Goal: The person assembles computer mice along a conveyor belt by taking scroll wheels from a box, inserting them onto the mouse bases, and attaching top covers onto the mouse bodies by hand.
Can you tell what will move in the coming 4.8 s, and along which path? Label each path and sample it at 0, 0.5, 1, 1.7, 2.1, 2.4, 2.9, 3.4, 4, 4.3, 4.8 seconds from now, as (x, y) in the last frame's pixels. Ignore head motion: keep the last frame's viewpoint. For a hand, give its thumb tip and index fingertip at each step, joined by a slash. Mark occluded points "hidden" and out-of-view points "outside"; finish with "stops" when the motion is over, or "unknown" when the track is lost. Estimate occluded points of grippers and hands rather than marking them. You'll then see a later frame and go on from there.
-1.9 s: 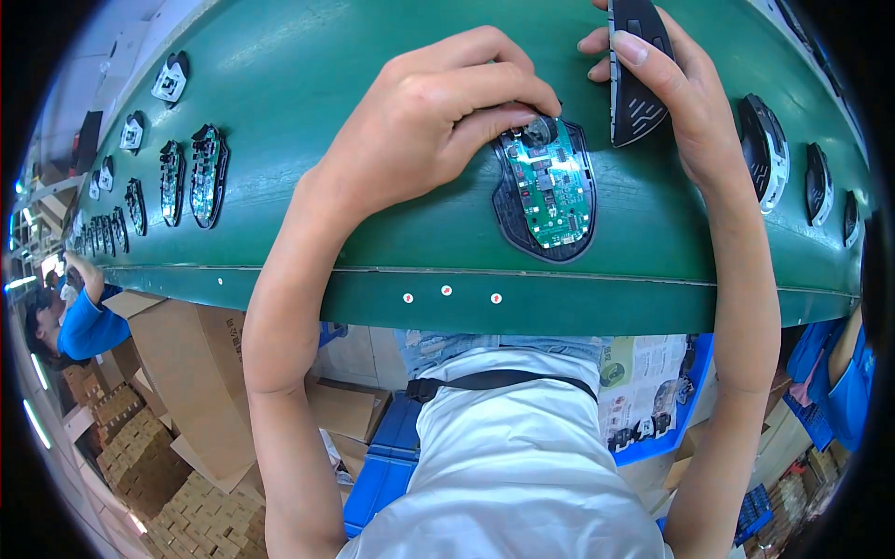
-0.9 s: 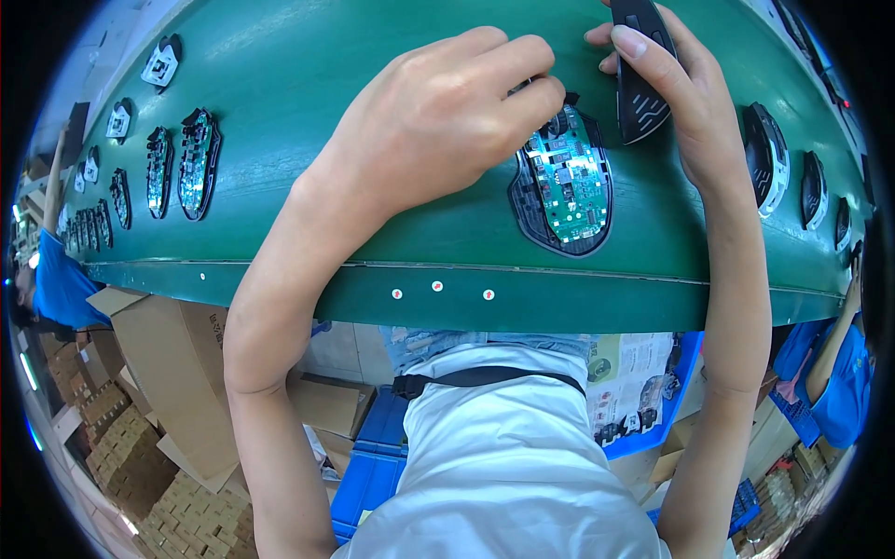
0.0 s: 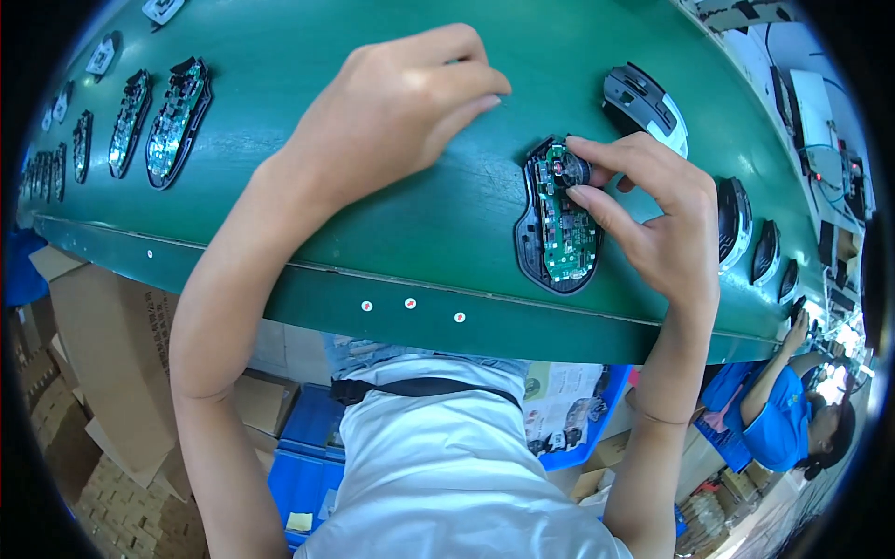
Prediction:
black and silver mouse top cover: (645, 109) (645, 109) (645, 109) (645, 109) (645, 109) (654, 107) (557, 151) (568, 165) (538, 184) (622, 178) (726, 225)
mouse base with green circuit board: (561, 218) (560, 216) (570, 220) (542, 220) (541, 199) (561, 170) (535, 168) hidden hidden hidden hidden
black scroll wheel: (573, 169) (569, 168) (597, 173) (592, 166) (579, 135) (579, 135) hidden hidden hidden hidden hidden
left hand: (480, 102)/(494, 90) (499, 107)/(505, 91) (532, 174)/(540, 157) (531, 164)/(537, 152) (510, 151)/(518, 130) (518, 156)/(513, 115) (462, 68)/(460, 50) (463, 91)/(457, 75) (451, 78)/(444, 66) (455, 66)/(464, 54) (414, 76)/(463, 32)
right hand: (578, 192)/(576, 147) (577, 188)/(576, 144) (577, 192)/(573, 140) (561, 190)/(568, 140) (660, 150)/(689, 85) (639, 125)/(657, 69) (541, 174)/(586, 99) (552, 179)/(608, 115) (563, 119)/(553, 79) (617, 180)/(624, 128) (395, 129)/(410, 41)

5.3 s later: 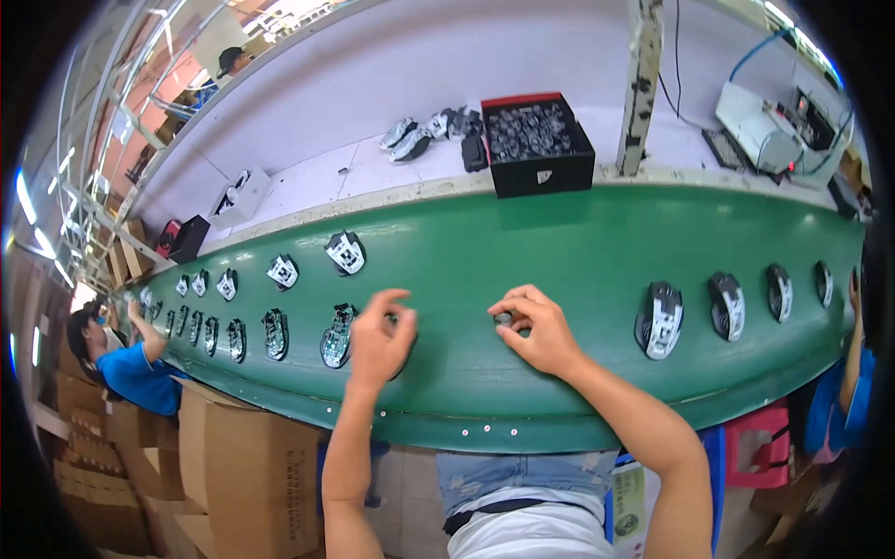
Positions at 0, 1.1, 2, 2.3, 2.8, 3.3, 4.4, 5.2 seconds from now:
mouse base with green circuit board: (396, 342) (509, 335) (470, 323) (462, 331) (411, 338) (370, 376) stops
black scroll wheel: (503, 320) (516, 306) (526, 298) (528, 298) (505, 307) (505, 307) hidden hidden
black and silver mouse top cover: (345, 252) (345, 252) (345, 252) (345, 252) (345, 252) (359, 241) (306, 324) (475, 335)
left hand: (415, 316)/(407, 298) (518, 350)/(499, 310) (525, 359)/(524, 323) (527, 358)/(525, 322) (524, 352)/(519, 339) (511, 334)/(508, 313) (492, 309)/(491, 298) (454, 368)/(473, 341)
right hand: (500, 328)/(493, 311) (521, 314)/(524, 291) (545, 305)/(544, 285) (547, 307)/(542, 281) (511, 263)/(506, 245) (362, 252)/(362, 222) (317, 335)/(326, 316) (515, 319)/(508, 301)

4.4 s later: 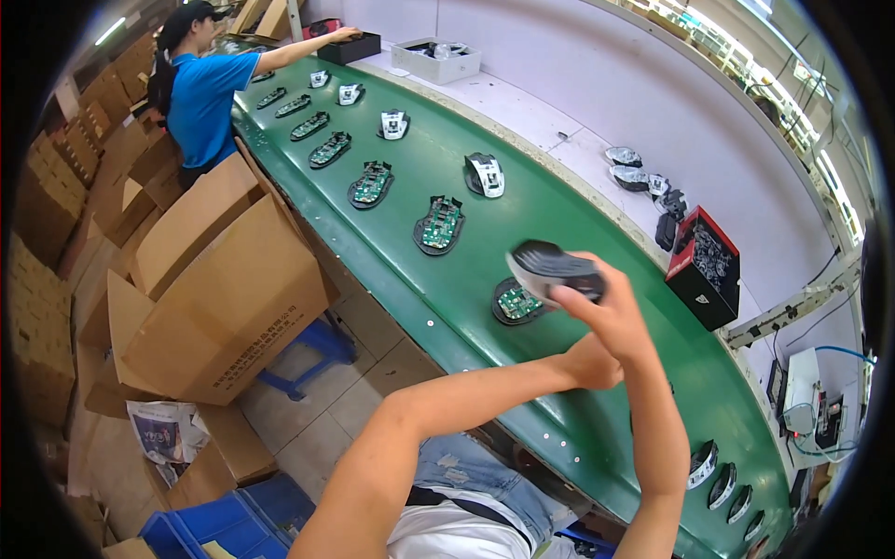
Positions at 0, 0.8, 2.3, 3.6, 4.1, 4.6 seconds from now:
black and silver mouse top cover: (554, 274) (662, 391) (664, 382) (654, 389) (650, 388) (664, 432)
left hand: (625, 364)/(629, 356) (630, 402)/(644, 390) (639, 359)/(629, 388) (630, 360)/(628, 392) (626, 362)/(628, 390) (608, 462)/(620, 440)
right hand: (550, 290)/(549, 273) (685, 398)/(664, 377) (677, 397)/(680, 355) (675, 406)/(676, 368) (666, 414)/(674, 372) (656, 427)/(692, 394)

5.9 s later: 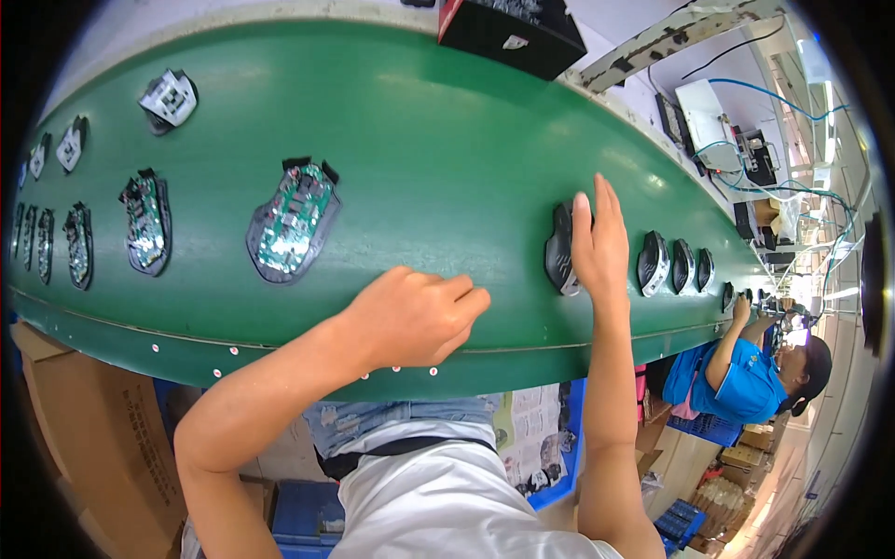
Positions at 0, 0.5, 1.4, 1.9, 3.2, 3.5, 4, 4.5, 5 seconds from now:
black and silver mouse top cover: (564, 249) (561, 250) (613, 231) stops
mouse base with green circuit board: (292, 221) (292, 221) (292, 221) (284, 225) (308, 221) (312, 222) (308, 229) (313, 231) (308, 237)
black scroll wheel: hidden hidden (406, 206) (350, 188) (330, 166) (337, 165) (334, 176) (325, 193) (330, 193)
left hand: (458, 320)/(456, 309) (449, 317)/(448, 309) (400, 217)/(416, 153) (288, 291)/(249, 239) (324, 312)/(307, 263) unknown
right hand: (574, 202)/(593, 181) (566, 200)/(561, 181) (389, 249)/(379, 211) (352, 210)/(343, 161) (339, 184)/(329, 156) (335, 180)/(335, 143) (320, 191)/(329, 163) (326, 198)/(336, 174) (341, 210)/(342, 170)

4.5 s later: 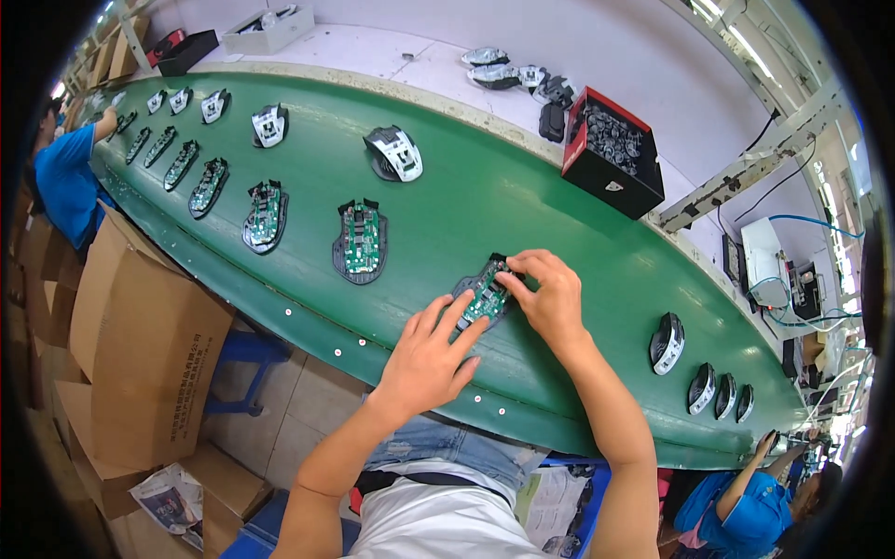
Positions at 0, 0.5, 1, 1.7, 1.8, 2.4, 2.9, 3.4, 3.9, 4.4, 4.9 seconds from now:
mouse base with green circuit board: (484, 295) (483, 298) (501, 305) (501, 305) (501, 305) hidden hidden hidden hidden hidden hidden
black and silver mouse top cover: (393, 154) (393, 154) (393, 154) (416, 175) (454, 184) (485, 309) (485, 305) (478, 302) (520, 315) (596, 346) (602, 359)
right hand: (503, 277)/(514, 264) (510, 288)/(518, 263) (549, 271)/(552, 252) (548, 263)/(547, 252) (550, 259)/(548, 251) (562, 253)/(558, 242) (565, 250)/(560, 242) (565, 245)/(561, 239) (510, 341)/(538, 285) (594, 346)/(611, 308) (601, 311)/(607, 284)

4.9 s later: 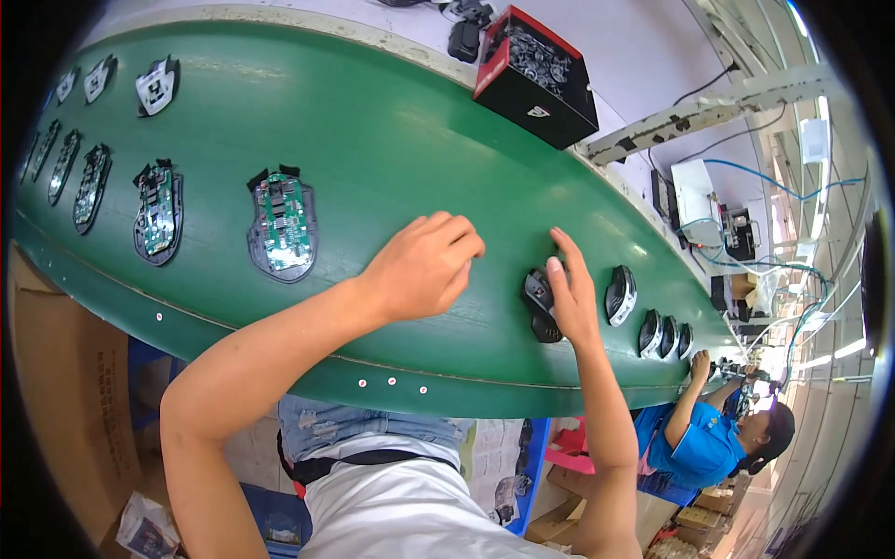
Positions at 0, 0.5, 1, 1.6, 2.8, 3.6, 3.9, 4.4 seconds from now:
black and silver mouse top cover: (543, 305) (578, 295) (579, 300) (579, 300) (579, 300) (579, 300) (579, 300) hidden
handful of black scroll wheels: hidden hidden hidden hidden (499, 72) (504, 63) (513, 55) (545, 74)
left hand: (458, 261)/(468, 251) (459, 274)/(470, 258) (447, 258)/(456, 248) (449, 269)/(461, 255) (453, 283)/(465, 272) (454, 288)/(467, 279) (455, 287)/(467, 279) (461, 186)/(468, 168)
right hand: (550, 264)/(554, 233) (576, 273)/(595, 239) (530, 53)/(548, 47) (490, 62)/(527, 58) (479, 59)/(475, 49) (485, 42)/(483, 38) (501, 36)/(498, 36) (520, 78)/(511, 58)

